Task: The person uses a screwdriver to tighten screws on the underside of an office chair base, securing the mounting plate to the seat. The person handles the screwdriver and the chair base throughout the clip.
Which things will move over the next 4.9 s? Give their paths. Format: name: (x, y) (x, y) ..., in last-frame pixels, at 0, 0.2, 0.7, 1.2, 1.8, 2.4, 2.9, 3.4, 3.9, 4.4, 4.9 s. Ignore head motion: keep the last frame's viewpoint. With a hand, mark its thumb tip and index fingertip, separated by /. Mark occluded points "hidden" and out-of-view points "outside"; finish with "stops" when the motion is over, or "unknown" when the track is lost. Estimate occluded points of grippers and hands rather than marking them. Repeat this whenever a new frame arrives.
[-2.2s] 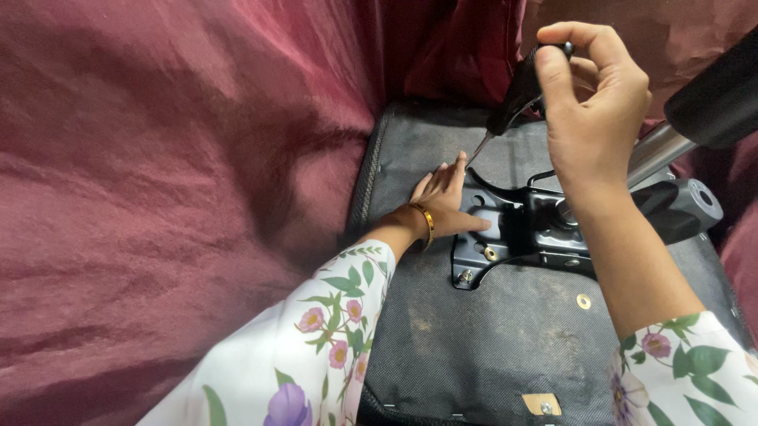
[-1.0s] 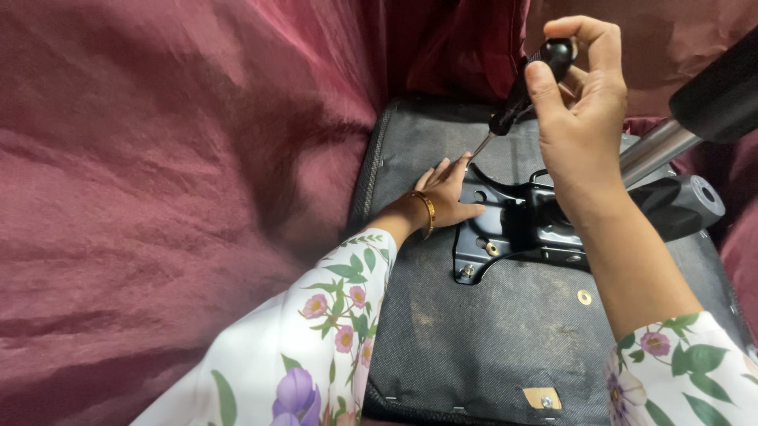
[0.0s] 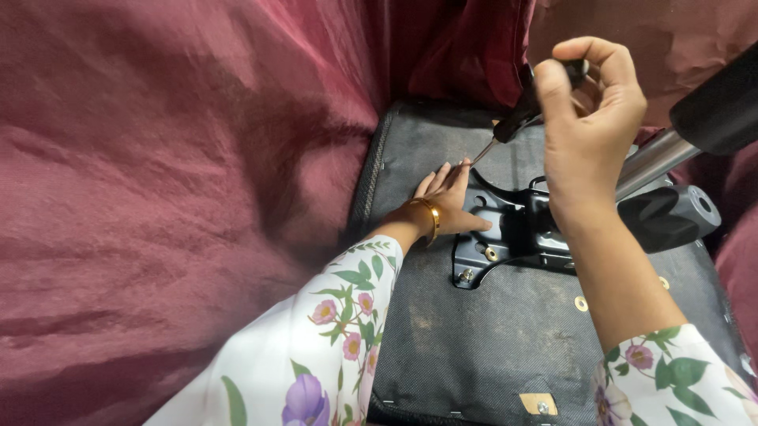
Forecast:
right hand: (544, 58)/(553, 54) (546, 74)/(559, 51) (551, 74)/(556, 51) (551, 58)/(554, 32) (540, 66)/(549, 36) (557, 79)/(570, 37) (558, 68)/(554, 44) (536, 64)/(567, 60) (532, 77)/(555, 55) (570, 77)/(575, 43) (574, 76)/(584, 42)

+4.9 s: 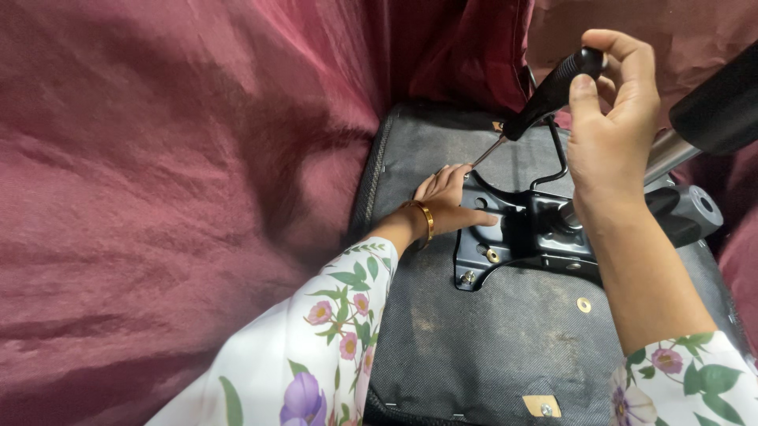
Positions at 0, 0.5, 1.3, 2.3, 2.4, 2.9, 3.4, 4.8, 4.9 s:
black-handled screwdriver: (537, 109) (531, 107) (533, 113) (524, 108) (525, 106) (534, 116) (530, 108) (561, 117) (573, 120)
left hand: (489, 223)/(467, 167) (495, 223)/(464, 166) (492, 236)/(464, 160) (491, 235)/(463, 160) (491, 235)/(465, 156) (489, 238)/(465, 158) (487, 238)/(463, 159) (462, 151)/(473, 128) (454, 168)/(461, 148)
right hand: (578, 75)/(588, 41) (562, 67)/(571, 47) (563, 85)/(583, 66) (559, 65)/(556, 42) (563, 66)/(550, 44) (544, 80)/(564, 62) (569, 82)/(552, 39) (578, 89)/(619, 72) (593, 100)/(637, 76)

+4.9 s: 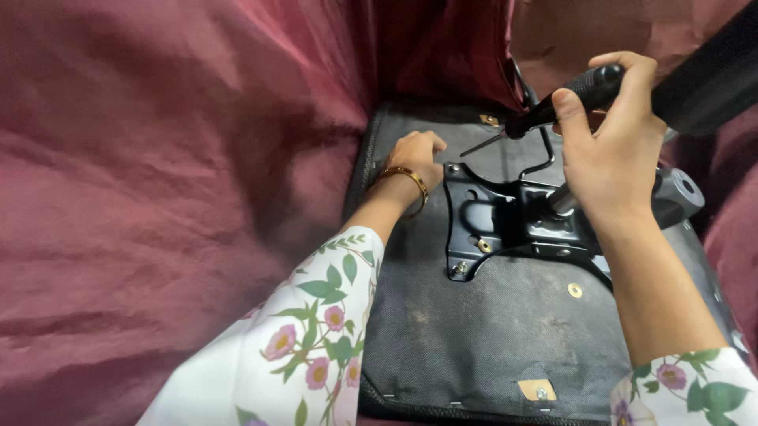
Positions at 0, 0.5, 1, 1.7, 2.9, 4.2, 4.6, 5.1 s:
black-handled screwdriver: (542, 114) (519, 115) (513, 104) (500, 95) (518, 75) (525, 81) (518, 83) (508, 87)
left hand: (435, 166)/(441, 147) (441, 143)/(447, 117) (532, 104)/(527, 76) (535, 82)/(534, 37) (535, 77)/(533, 36) (549, 89)/(538, 43) (532, 97)/(531, 45) (500, 119)/(503, 78)
right hand: (559, 93)/(598, 69) (532, 97)/(565, 63) (539, 81)/(551, 43) (537, 40)/(529, 23) (538, 32)/(551, 17) (540, 36)/(544, 15) (534, 43)/(535, 18) (533, 56)/(535, 9)

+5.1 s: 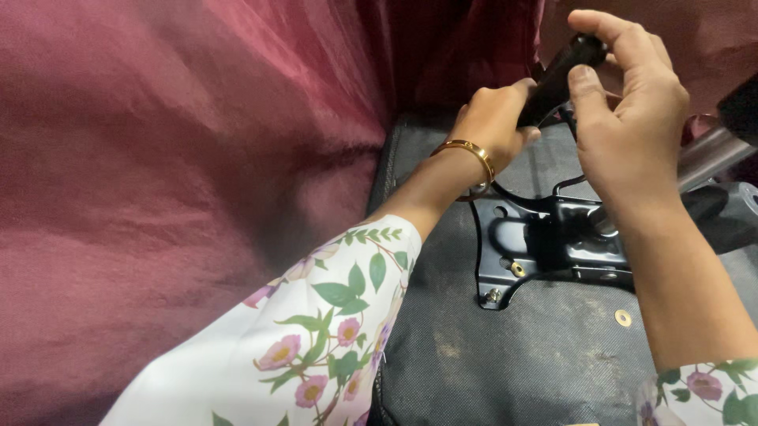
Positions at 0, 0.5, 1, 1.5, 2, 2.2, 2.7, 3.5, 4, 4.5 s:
black-handled screwdriver: (544, 102) (546, 98) (544, 101) (549, 106) (545, 106) (543, 109) (539, 108) (534, 124) (526, 125) (566, 143)
left hand: (535, 135)/(536, 89) (540, 131)/(541, 93) (546, 134)/(535, 93) (545, 142)/(536, 110) (539, 138)/(537, 103) (545, 144)/(536, 109) (531, 144)/(533, 90) (544, 148)/(538, 111) (537, 157)/(525, 131) (521, 197)/(517, 150)
right hand: (574, 70)/(576, 18) (579, 59)/(590, 14) (579, 56)/(578, 23) (571, 56)/(588, 27) (569, 69)/(584, 34) (572, 62)/(583, 28) (565, 70)/(559, 46) (533, 97)/(548, 67) (520, 109)/(530, 72) (562, 138)/(608, 100)

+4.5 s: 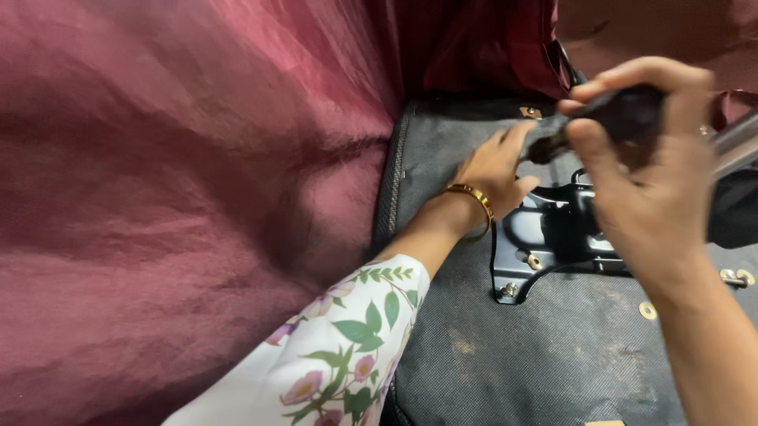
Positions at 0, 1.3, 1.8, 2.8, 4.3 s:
black-handled screwdriver: (574, 133) (693, 239) outside outside outside
left hand: (528, 186)/(524, 135) (497, 217)/(495, 155) (490, 212)/(496, 162) (488, 214)/(501, 180) (539, 402)/(511, 289)
right hand: (570, 127)/(621, 83) (727, 236)/outside outside outside outside

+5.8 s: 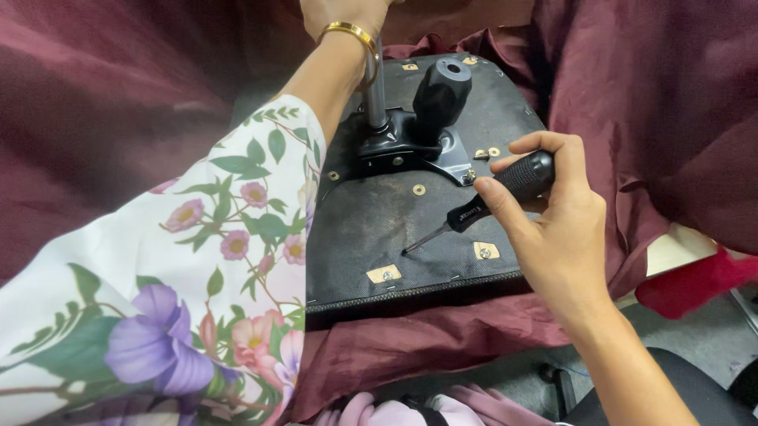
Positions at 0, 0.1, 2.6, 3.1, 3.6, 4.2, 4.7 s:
black-handled screwdriver: (483, 204) (482, 204) (422, 214) (412, 227) (432, 215) (414, 194) (418, 198)
right hand: (483, 179)/(520, 149) (483, 179)/(519, 149) (442, 139)/(418, 205) (425, 166)/(410, 161) (449, 159)/(475, 89) (404, 194)/(423, 149) (423, 178)/(425, 152)

